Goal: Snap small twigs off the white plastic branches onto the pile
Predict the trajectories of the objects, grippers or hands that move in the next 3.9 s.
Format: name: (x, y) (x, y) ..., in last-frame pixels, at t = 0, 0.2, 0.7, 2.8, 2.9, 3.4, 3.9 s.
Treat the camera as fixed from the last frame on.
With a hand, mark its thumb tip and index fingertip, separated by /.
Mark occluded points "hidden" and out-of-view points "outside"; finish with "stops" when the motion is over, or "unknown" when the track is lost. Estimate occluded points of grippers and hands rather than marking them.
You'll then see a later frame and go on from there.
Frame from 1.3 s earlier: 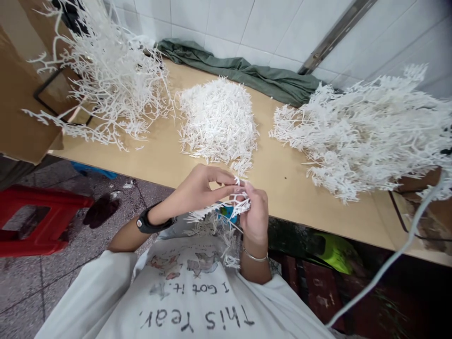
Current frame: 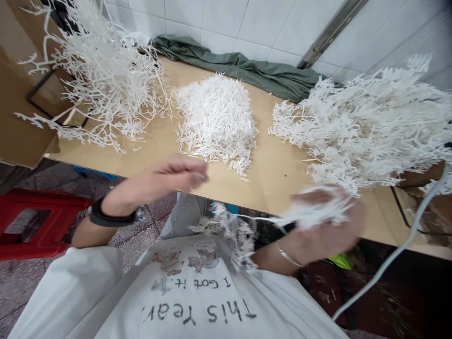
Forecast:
white plastic branch: (300, 215) (282, 225) (251, 197) (208, 246) (218, 234) (210, 219) hidden
left hand: (207, 178)/(190, 198) (196, 141)/(197, 148) (218, 113)/(221, 122) (187, 230)/(182, 252) (191, 218)/(195, 236) (195, 196)/(200, 208) unknown
right hand: (316, 193)/(284, 200) (323, 188)/(312, 203) (275, 181)/(266, 187) (324, 142)/(316, 170) (266, 143)/(268, 156) (212, 193)/(210, 205) (248, 139)/(253, 142)

